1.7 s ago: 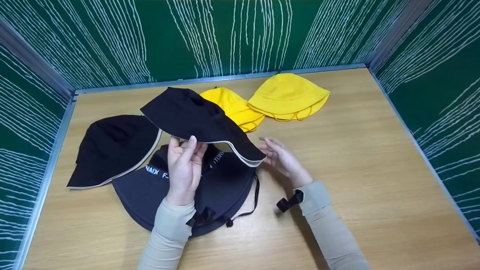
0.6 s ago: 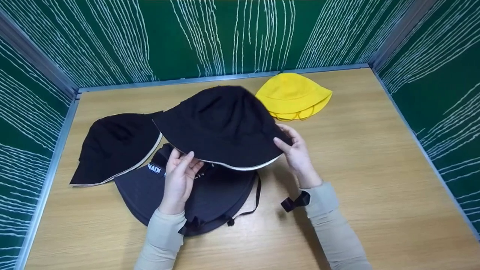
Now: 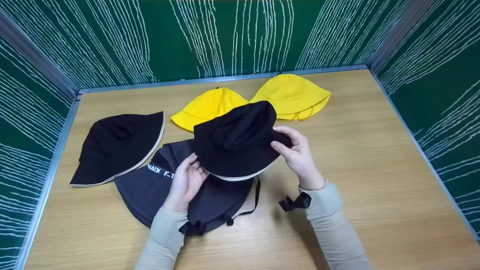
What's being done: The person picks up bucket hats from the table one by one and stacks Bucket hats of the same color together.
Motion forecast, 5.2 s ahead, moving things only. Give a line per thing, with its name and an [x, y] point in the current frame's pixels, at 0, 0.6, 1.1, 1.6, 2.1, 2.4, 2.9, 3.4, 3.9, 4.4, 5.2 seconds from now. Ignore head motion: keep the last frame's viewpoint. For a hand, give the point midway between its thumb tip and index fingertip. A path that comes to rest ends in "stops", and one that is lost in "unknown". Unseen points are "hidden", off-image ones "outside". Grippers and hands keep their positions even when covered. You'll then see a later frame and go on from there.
black bucket hat with cream trim: [239, 141] [240, 160] [245, 154] [259, 145] [285, 151] [298, 152] [307, 154] [310, 157] stops
left hand: [205, 154] [197, 148] [202, 151] [219, 146] [253, 148] [269, 147] [275, 153] [279, 162] [282, 168] [282, 164] [243, 161]
right hand: [282, 134] [295, 144] [308, 137] [315, 133] [333, 137] [344, 139] [354, 145] [359, 152] [360, 151] [353, 143] [298, 163]

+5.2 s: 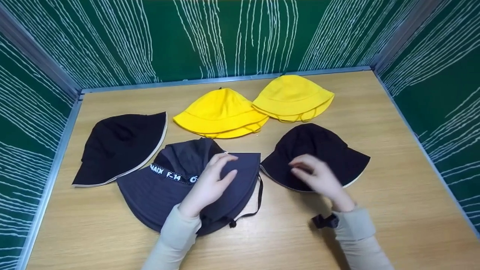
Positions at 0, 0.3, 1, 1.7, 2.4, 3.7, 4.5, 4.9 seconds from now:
black bucket hat with cream trim: [121, 146] [121, 146] [121, 146] [121, 146] [121, 146] [119, 146] [118, 127] [117, 112]
left hand: [246, 163] [230, 164] [205, 171] [118, 159] [91, 176] [88, 173] unknown
right hand: [301, 165] [279, 173] [268, 179] stops

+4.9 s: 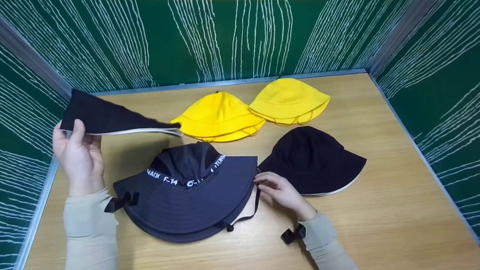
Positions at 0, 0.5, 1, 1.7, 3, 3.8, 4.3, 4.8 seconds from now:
black bucket hat with cream trim: [111, 118] [135, 121] [170, 144] [184, 151] [257, 142] [294, 148] [307, 151] [310, 153]
left hand: [86, 114] [107, 113] [133, 127] [140, 132] [211, 145] [253, 148] [268, 151] [272, 155]
right hand: [267, 182] [269, 161] [246, 138] [250, 147] [317, 124] [348, 131] [358, 136] [363, 141]

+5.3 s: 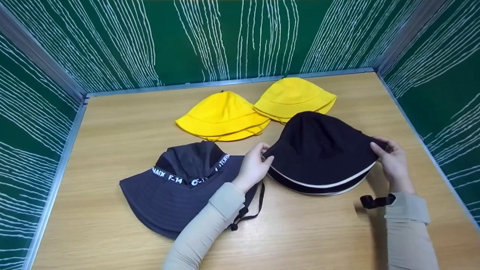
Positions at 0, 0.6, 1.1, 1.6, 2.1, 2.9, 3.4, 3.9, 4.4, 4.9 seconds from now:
left hand: [281, 153] [282, 155] [281, 161] [280, 161] [281, 160] [281, 163] [282, 163] [236, 122] [189, 120] [196, 130]
right hand: [380, 139] [379, 146] [375, 150] [376, 152] [376, 153] [378, 153] [381, 152] [367, 148] [325, 160] [310, 167]

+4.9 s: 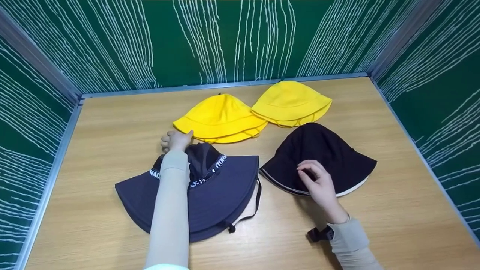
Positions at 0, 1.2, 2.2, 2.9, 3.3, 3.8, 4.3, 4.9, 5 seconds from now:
bright yellow bucket hat: [221, 118] [221, 118] [216, 109] [222, 97] [243, 113] [246, 125] [250, 134] [249, 146] [249, 147]
left hand: [193, 132] [195, 133] [194, 107] [202, 94] [215, 105] [213, 118] [205, 129] [212, 149] [211, 150]
right hand: [307, 169] [304, 175] [304, 175] [305, 140] [299, 128] [299, 138] [305, 135] stops

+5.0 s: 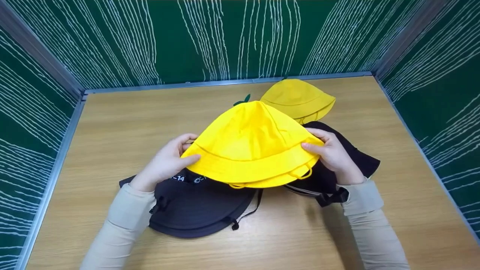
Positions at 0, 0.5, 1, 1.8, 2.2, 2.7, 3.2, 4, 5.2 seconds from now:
bright yellow bucket hat: [252, 145] [241, 122] [228, 101] [222, 117] stops
left hand: [214, 147] [197, 128] [189, 107] [185, 118] [183, 122] [183, 120] [191, 114] [233, 141] [234, 144]
right hand: [308, 136] [299, 117] [283, 105] [275, 111] [273, 118] [275, 119] [312, 101] [321, 104] [323, 117]

